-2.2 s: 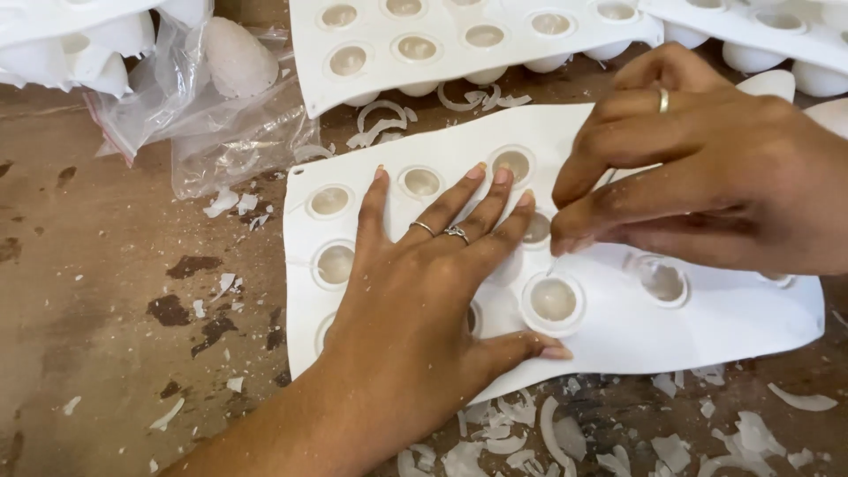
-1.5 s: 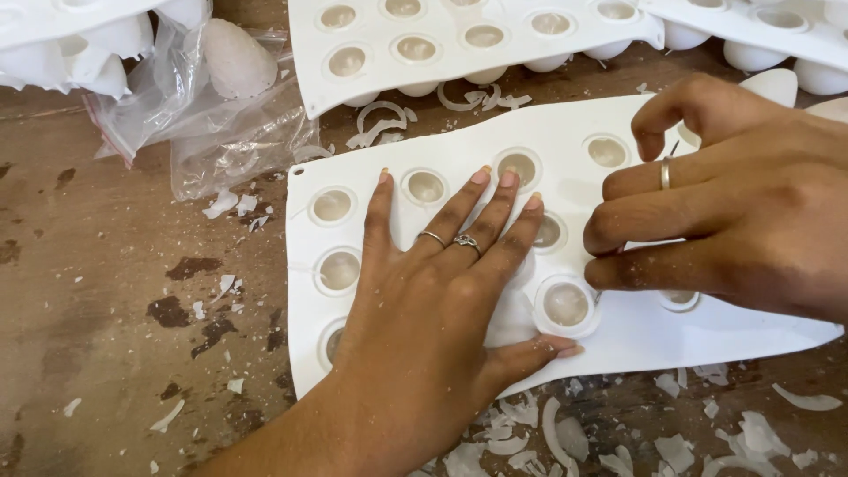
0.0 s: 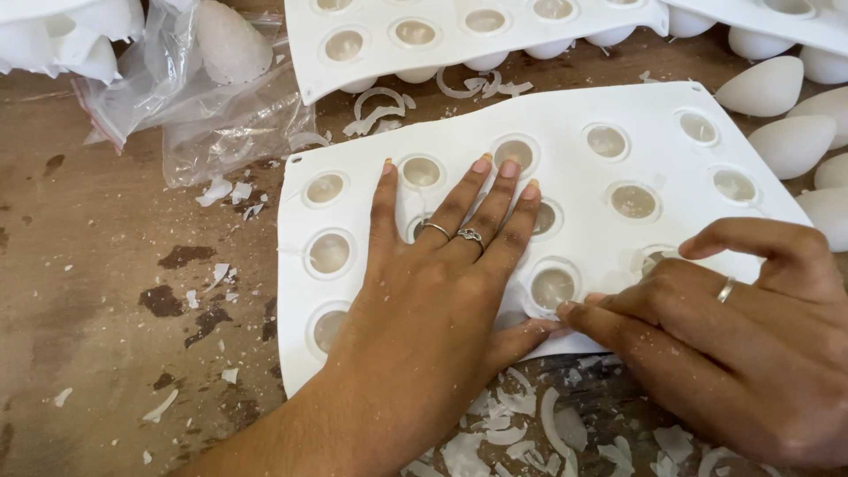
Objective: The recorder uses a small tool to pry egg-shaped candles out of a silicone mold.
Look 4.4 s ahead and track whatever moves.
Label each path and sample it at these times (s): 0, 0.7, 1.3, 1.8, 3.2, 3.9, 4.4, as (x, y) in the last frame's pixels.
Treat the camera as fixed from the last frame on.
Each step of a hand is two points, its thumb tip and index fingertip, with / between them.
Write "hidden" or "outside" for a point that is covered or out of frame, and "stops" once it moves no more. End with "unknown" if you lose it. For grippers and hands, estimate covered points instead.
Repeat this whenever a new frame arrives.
white silicone candle mold: (537, 225) (531, 220) (540, 225) (541, 224) (551, 262) (548, 256) (556, 275)
thin metal needle tool: hidden hidden hidden hidden (620, 221) (630, 185) hidden
left hand: (547, 333)/(523, 206) (543, 327)/(525, 193) (550, 322)/(518, 197) (560, 332)/(522, 195) (525, 260)/(502, 171) (380, 211)/(352, 156) (427, 275)/(369, 170)
right hand: (610, 353)/(584, 308) (591, 350)/(570, 302) (598, 339)/(575, 306) (611, 322)/(590, 300) (662, 239)/(641, 207) (628, 237)/(584, 205) (461, 188)/(437, 166)

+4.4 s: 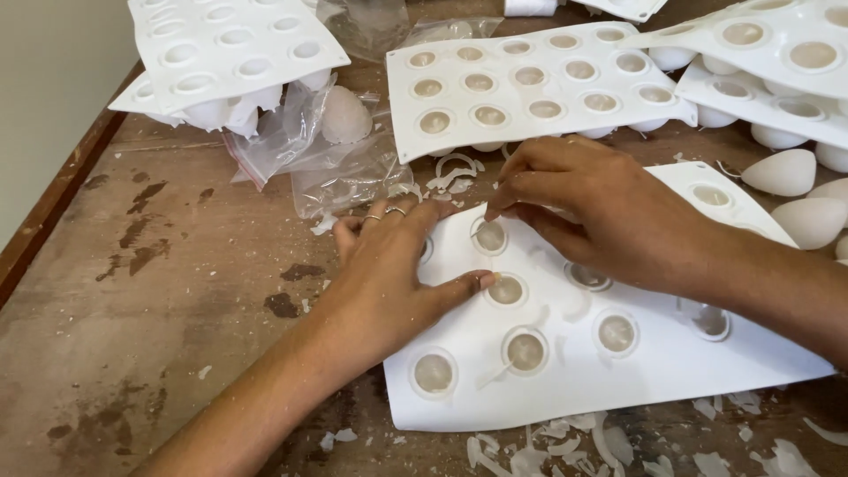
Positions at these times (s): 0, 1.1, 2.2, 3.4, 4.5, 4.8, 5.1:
white silicone candle mold: (590, 291) (597, 304) (594, 303) (594, 294) (586, 277) (588, 274) (580, 272)
thin metal needle tool: hidden hidden hidden hidden (570, 327) (599, 340) (566, 336)
left hand: (488, 283)/(448, 205) (491, 286)/(461, 208) (494, 292)/(465, 219) (491, 277)/(484, 231) (547, 405)/(539, 255) (544, 401)/(540, 250) (535, 394)/(534, 248)
right hand: (518, 222)/(501, 204) (500, 216)/(471, 224) (506, 251)/(479, 262) (584, 222)/(548, 234) (600, 344)/(577, 330) (609, 350)/(594, 333) (598, 362)/(581, 336)

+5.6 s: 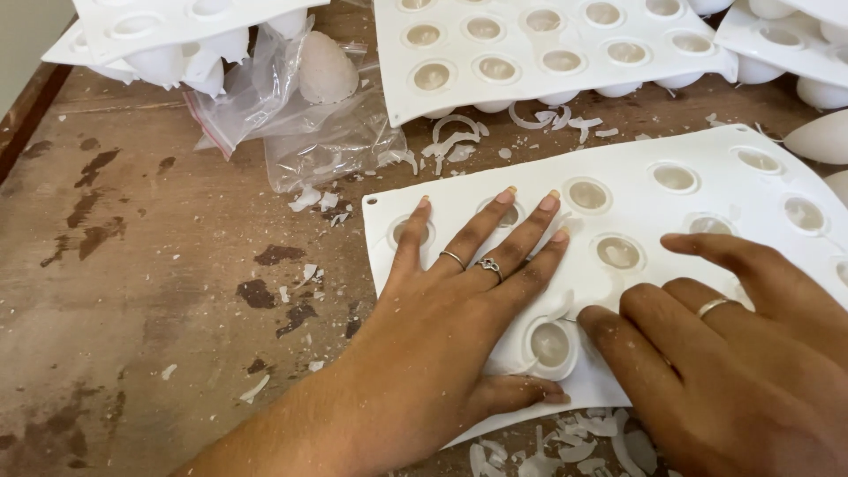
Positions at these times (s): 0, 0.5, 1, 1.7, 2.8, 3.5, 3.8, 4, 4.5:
white silicone candle mold: (616, 265) (618, 271) (622, 275) (623, 287) (622, 287) (624, 288) (621, 286) (625, 283) (635, 300)
thin metal needle tool: (572, 319) (576, 324) (567, 318) hidden hidden hidden (526, 357) (543, 340) (585, 299)
left hand: (556, 403)/(558, 241) (547, 412)/(566, 243) (553, 407)/(567, 243) (554, 416)/(559, 242) (552, 426)/(561, 320) (555, 433)/(550, 324) (550, 427)/(546, 323) (544, 428)/(543, 316) (576, 422)/(569, 250)
right hand: (624, 377)/(596, 316) (621, 343)/(599, 315) (619, 336)/(590, 309) (564, 322)/(558, 304) (533, 367)/(518, 361) (559, 370)/(535, 369) (558, 353)/(521, 359) (580, 369)/(548, 376) (613, 331)/(567, 313)

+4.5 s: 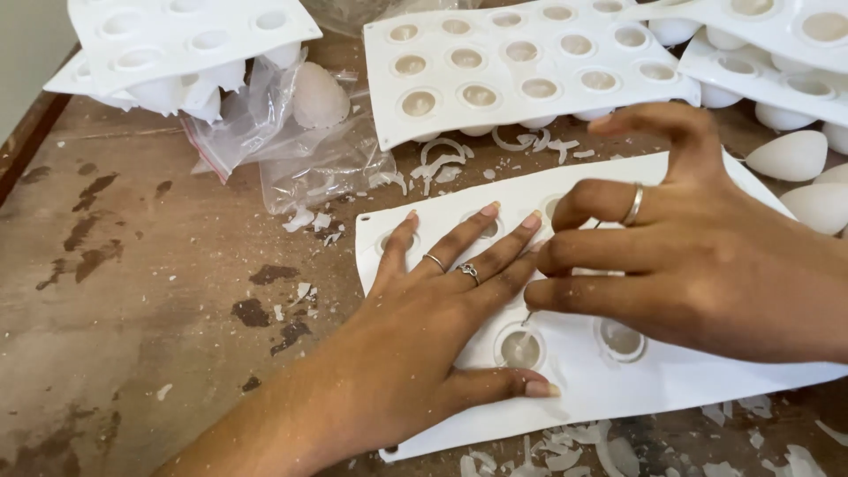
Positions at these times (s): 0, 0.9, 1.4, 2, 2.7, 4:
white silicone candle mold: (596, 285) (589, 269) (587, 267) (582, 264) (580, 271) (590, 273)
thin metal needle tool: (550, 285) hidden hidden hidden hidden (580, 311)
left hand: (545, 400)/(537, 243) (540, 399)/(536, 238) (535, 398)/(535, 236) (539, 409)/(526, 231) (540, 414)/(530, 231) (509, 280)/(536, 246)
right hand: (575, 313)/(534, 298) (577, 355)/(543, 341) (572, 360)/(548, 340) (570, 387)/(551, 342) (532, 371)/(549, 362) (605, 328)/(595, 298)

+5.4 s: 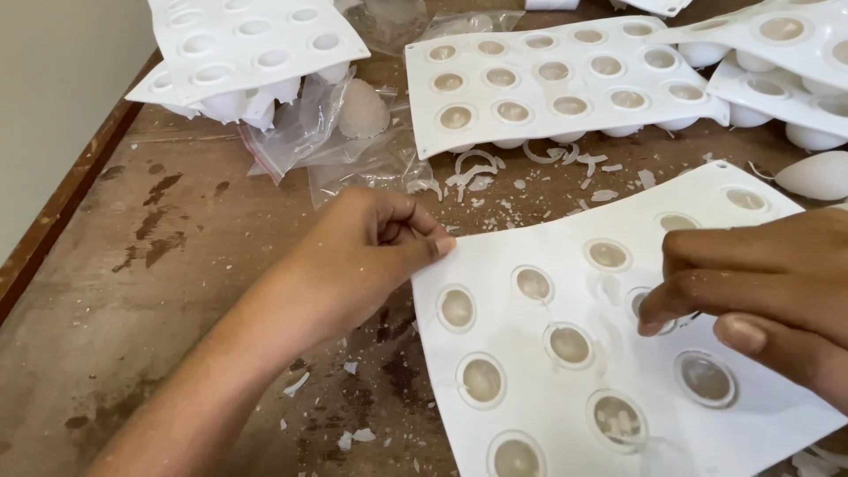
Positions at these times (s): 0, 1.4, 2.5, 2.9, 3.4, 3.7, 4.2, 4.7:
white silicone candle mold: (647, 325) (634, 327) (608, 316) (610, 316) (614, 317) (620, 315) (626, 313) (629, 314)
thin metal needle tool: (689, 318) (543, 388) (485, 289) (486, 292) (545, 286) (543, 283) (546, 275) (518, 285)
left hand: (447, 255)/(445, 266) (422, 252)/(421, 247) (426, 232)/(420, 259) (442, 238)/(428, 264) (457, 249)/(439, 265) (455, 251)/(435, 260) (463, 253)/(445, 258) (455, 274)/(450, 251)
right hand: (714, 354)/(663, 324) (599, 404)/(560, 370) (528, 338)/(498, 288) (524, 324)/(500, 285) (539, 302)/(514, 286) (535, 298)/(512, 290) (526, 290)/(504, 284) (537, 295)/(510, 272)

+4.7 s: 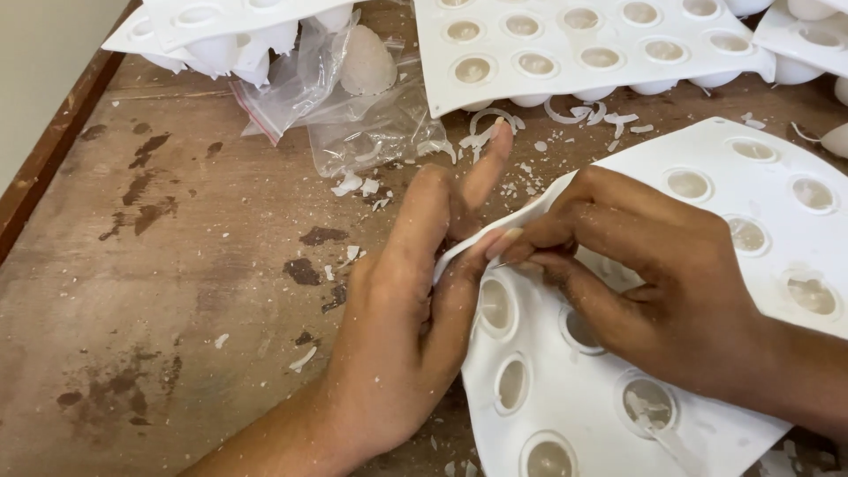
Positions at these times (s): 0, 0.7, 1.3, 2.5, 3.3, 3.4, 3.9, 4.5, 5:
white silicone candle mold: (665, 285) (661, 283) (663, 282) (666, 263) (650, 265) (651, 263) (653, 268) (655, 269) (657, 274)
thin metal needle tool: (533, 257) (530, 247) (521, 247) hidden (586, 317) (580, 323) (594, 312) (576, 270) hidden
left hand: (467, 245)/(463, 219) (477, 245)/(469, 239) (467, 221)/(446, 207) (493, 283)/(468, 287) (504, 266)/(465, 281) (505, 266)/(463, 286) (517, 282)/(478, 297) (522, 274)/(490, 303) (509, 244)/(493, 283)
right hand: (553, 267)/(524, 244) (548, 261)/(509, 236) (546, 267)/(520, 248) (534, 311)/(512, 273) (563, 317)/(548, 292) (559, 322)/(545, 300) (536, 312)/(516, 299) (528, 295)/(522, 289) (530, 338)/(496, 311)

